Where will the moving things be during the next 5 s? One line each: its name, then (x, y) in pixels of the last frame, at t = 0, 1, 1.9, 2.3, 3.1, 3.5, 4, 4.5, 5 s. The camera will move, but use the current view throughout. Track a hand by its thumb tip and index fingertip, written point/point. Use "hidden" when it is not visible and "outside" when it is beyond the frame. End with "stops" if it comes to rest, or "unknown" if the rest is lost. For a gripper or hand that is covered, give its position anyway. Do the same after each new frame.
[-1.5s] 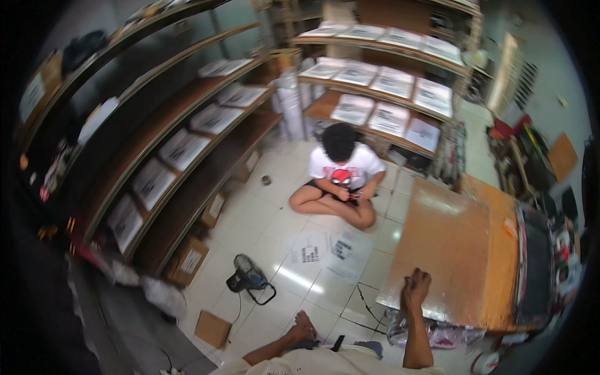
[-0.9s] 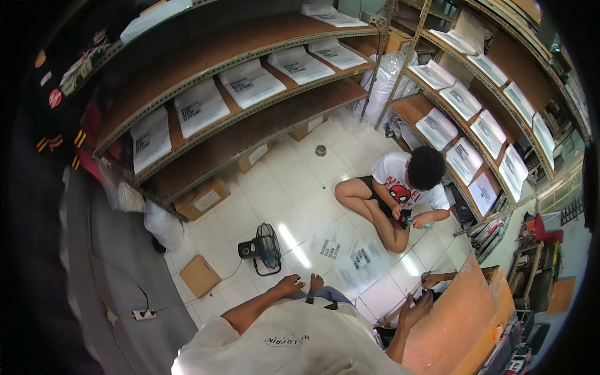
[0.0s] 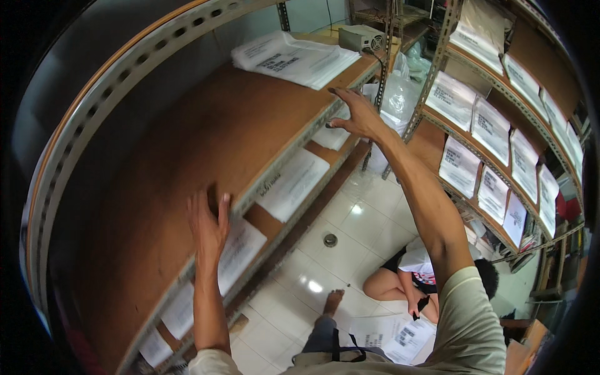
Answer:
stack of white printed plastic bags: (294, 60) (280, 53) hidden hidden hidden outside outside hidden hidden
left hand: (227, 199)/(210, 186) (232, 200)/(206, 186) (513, 262)/(530, 273) outside outside outside outside/(469, 369) outside outside
right hand: (331, 127)/(333, 90) (323, 67)/(318, 50) unknown

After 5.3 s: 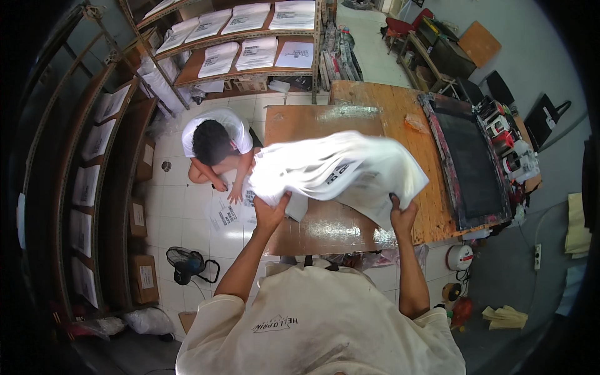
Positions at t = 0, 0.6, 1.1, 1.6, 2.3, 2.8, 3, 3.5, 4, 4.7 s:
stack of white printed plastic bags: (337, 171) (373, 153) (389, 95) (395, 107) (378, 175) (336, 208) (338, 210) (337, 207) (353, 191) (341, 193)
left hand: (291, 194)/(280, 182) (319, 221)/(286, 200) (395, 223)/(372, 182) (339, 169)/(347, 159) (324, 192)/(320, 180) (292, 205)/(279, 194) (295, 204)/(275, 197) (299, 198)/(281, 185) (309, 200)/(277, 182) (286, 189)/(280, 182)
right hand: (397, 198)/(397, 189) (434, 107)/(416, 83) (484, 40)/(465, 14) (466, 56)/(427, 27) (433, 141)/(456, 129) (382, 209)/(389, 198) (382, 223)/(388, 203) (383, 205)/(390, 198) (405, 206)/(411, 198) (398, 195)/(402, 189)

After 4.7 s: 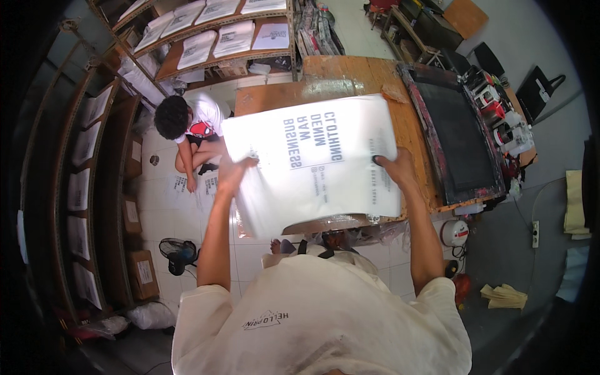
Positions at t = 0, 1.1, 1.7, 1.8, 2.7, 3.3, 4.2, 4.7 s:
stack of white printed plastic bags: (314, 161) (311, 150) (303, 163) (300, 166) (299, 116) (298, 119) (250, 134) (250, 134)
left hand: (256, 161)/(251, 154) (251, 160)/(217, 151) (251, 149)/(235, 142) (252, 151)/(233, 141) (295, 105)/(275, 83) (288, 120)/(271, 110) (203, 326)/(204, 329) (207, 340)/(215, 342)
right hand: (377, 161)/(381, 156) (369, 160)/(376, 155) (356, 162)/(359, 159) (351, 168)/(355, 164) (343, 123)/(344, 122) (348, 119)/(349, 117) (194, 227)/(191, 212) (143, 291)/(134, 282)

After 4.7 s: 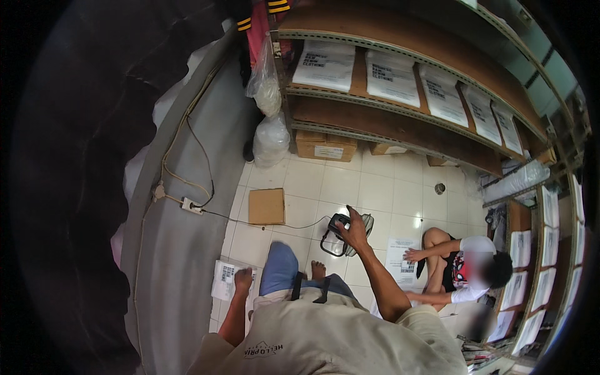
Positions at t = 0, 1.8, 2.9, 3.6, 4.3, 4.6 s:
stack of white printed plastic bags: (323, 66) (330, 85) (430, 232) outside outside outside
left hand: (251, 267)/(248, 272) (307, 71)/(302, 70) (384, 158)/(394, 185) outside outside outside
right hand: (336, 225)/(348, 207) (321, 113)/(336, 104) (434, 245)/(434, 243) unknown

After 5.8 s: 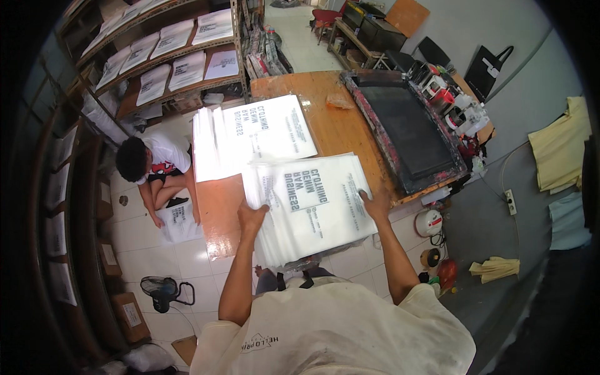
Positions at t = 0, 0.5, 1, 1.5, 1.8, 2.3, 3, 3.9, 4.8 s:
stack of white printed plastic bags: (309, 206) (322, 206) (305, 208) (307, 204) (325, 169) (370, 148) (319, 194) (306, 183) (293, 191)
left hand: (267, 207)/(254, 198) (299, 230)/(287, 208) (263, 212)/(254, 201) (267, 209)/(257, 198) (272, 205)/(281, 197) (274, 201)/(311, 185) (269, 210)/(266, 203) (296, 210)/(278, 197) (258, 193)/(255, 187)
right hand: (361, 193)/(380, 178) (365, 218)/(380, 206) (352, 206)/(368, 197) (353, 197)/(358, 192) (349, 146)/(360, 128) (424, 76)/(448, 50) (370, 178)/(371, 169) (335, 199)/(341, 188) (332, 177)/(330, 170)

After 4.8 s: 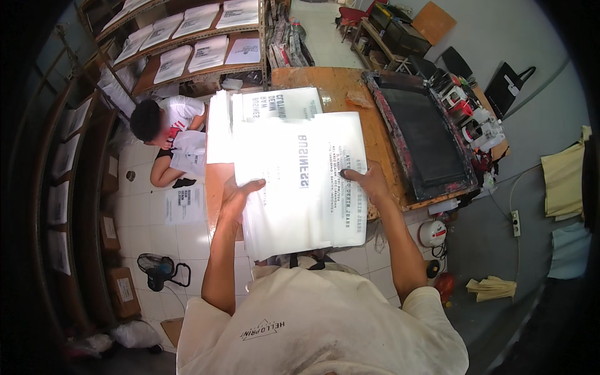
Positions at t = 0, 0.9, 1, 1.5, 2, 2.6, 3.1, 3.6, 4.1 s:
stack of white printed plastic bags: (302, 183) (283, 198) (282, 196) (302, 178) (289, 169) (306, 165) (300, 171) (306, 167) (299, 160)
left hand: (266, 181)/(263, 174) (277, 188)/(267, 185) (276, 187)/(267, 187) (311, 210)/(278, 173) (310, 206)/(263, 165) (316, 209)/(271, 166) (310, 207)/(275, 165) (301, 204)/(264, 163) (305, 212)/(302, 187)
right hand: (344, 173)/(343, 166) (299, 202)/(306, 191) (303, 199)/(317, 190) (308, 213)/(309, 169) (277, 170)/(283, 118) (295, 141)/(308, 87) (283, 154)/(282, 111) (323, 195)/(341, 152) (336, 189)/(343, 178)

